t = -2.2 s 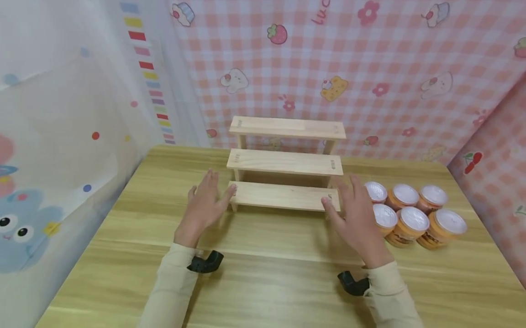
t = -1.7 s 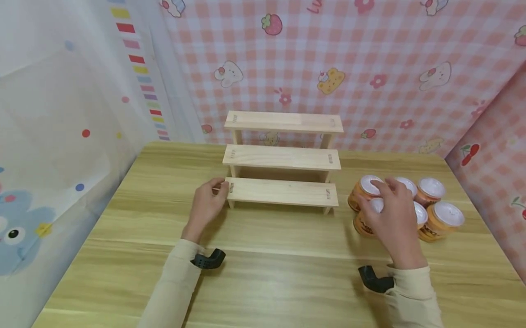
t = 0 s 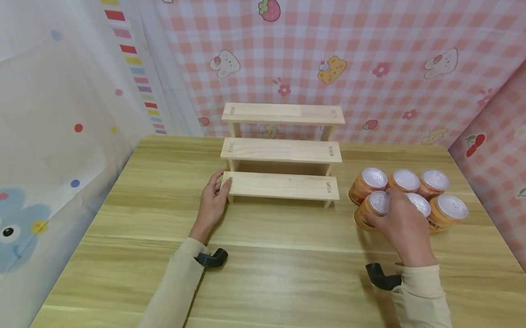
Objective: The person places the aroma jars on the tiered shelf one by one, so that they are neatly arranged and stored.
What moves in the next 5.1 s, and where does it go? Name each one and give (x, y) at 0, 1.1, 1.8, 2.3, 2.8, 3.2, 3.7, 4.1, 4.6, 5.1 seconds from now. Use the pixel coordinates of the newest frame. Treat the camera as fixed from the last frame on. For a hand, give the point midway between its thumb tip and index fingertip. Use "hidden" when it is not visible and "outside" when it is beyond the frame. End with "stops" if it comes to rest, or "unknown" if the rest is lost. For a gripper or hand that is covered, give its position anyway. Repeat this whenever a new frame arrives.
orange aroma jar with white lid: (372, 210) (372, 210) (367, 209) (347, 168) (286, 101) (268, 95) stops
right hand: (368, 203) (368, 206) (363, 202) (338, 162) (280, 95) (262, 92) (259, 87) (304, 104) (356, 161) (361, 181)

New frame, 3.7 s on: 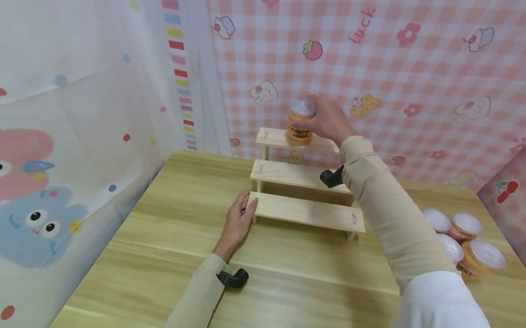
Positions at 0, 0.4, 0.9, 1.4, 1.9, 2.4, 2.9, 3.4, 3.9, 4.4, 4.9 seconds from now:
orange aroma jar with white lid: (416, 224) (416, 224) (416, 224) (403, 221) (395, 220) (387, 215) (398, 205) (376, 136) (333, 126) stops
right hand: (295, 114) (339, 133) (386, 192) (389, 212) (382, 213) (374, 210) (383, 200) (362, 137) (325, 126) (325, 126) (363, 160)

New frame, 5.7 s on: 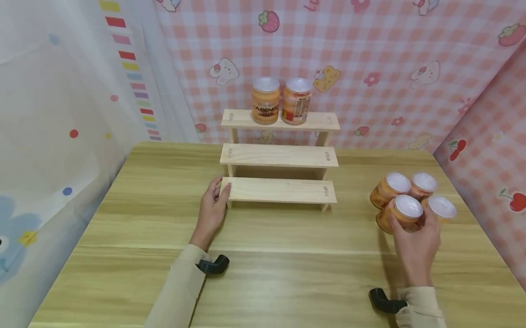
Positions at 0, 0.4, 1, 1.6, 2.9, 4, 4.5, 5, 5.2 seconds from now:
orange aroma jar with white lid: (399, 214) (399, 214) (398, 200) (286, 136) (264, 139) stops
orange aroma jar with white lid: (390, 190) (390, 190) (390, 190) (390, 190) (390, 190) (390, 190) (388, 189) (384, 187) (383, 165)
right hand: (396, 208) (387, 213) (383, 200) (281, 142) (260, 144) (388, 183) (382, 188) (375, 182) (368, 163)

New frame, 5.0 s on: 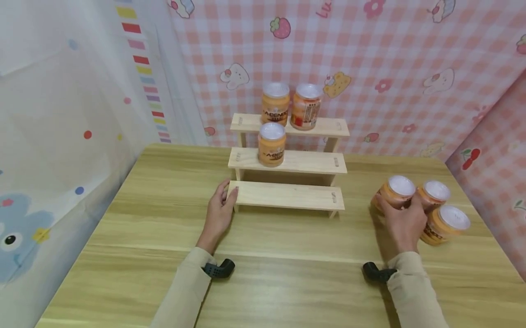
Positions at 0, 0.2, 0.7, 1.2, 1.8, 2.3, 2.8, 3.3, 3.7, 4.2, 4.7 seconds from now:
orange aroma jar with white lid: (394, 194) (393, 172) (329, 138) (305, 147) stops
orange aroma jar with white lid: (445, 225) (445, 225) (445, 225) (445, 225) (445, 225) (445, 225) (445, 225) (444, 224) (456, 227) (363, 185) (274, 184)
right hand: (384, 188) (378, 170) (319, 143) (297, 148) (306, 154) (387, 184) (445, 217) (435, 218) (445, 214) (355, 183) (268, 182)

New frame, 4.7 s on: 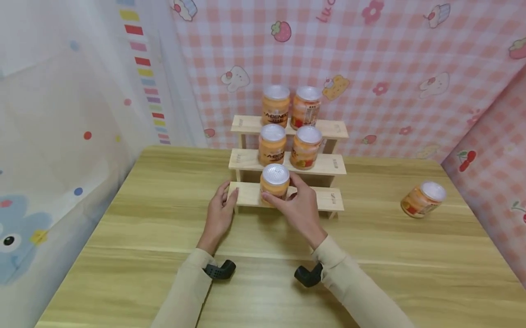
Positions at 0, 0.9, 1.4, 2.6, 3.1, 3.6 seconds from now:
orange aroma jar with white lid: (423, 200) (423, 200) (423, 200) (423, 199) (381, 180) (311, 186)
right hand: (269, 182) (270, 182) (343, 198) (413, 192) (371, 177) (306, 183)

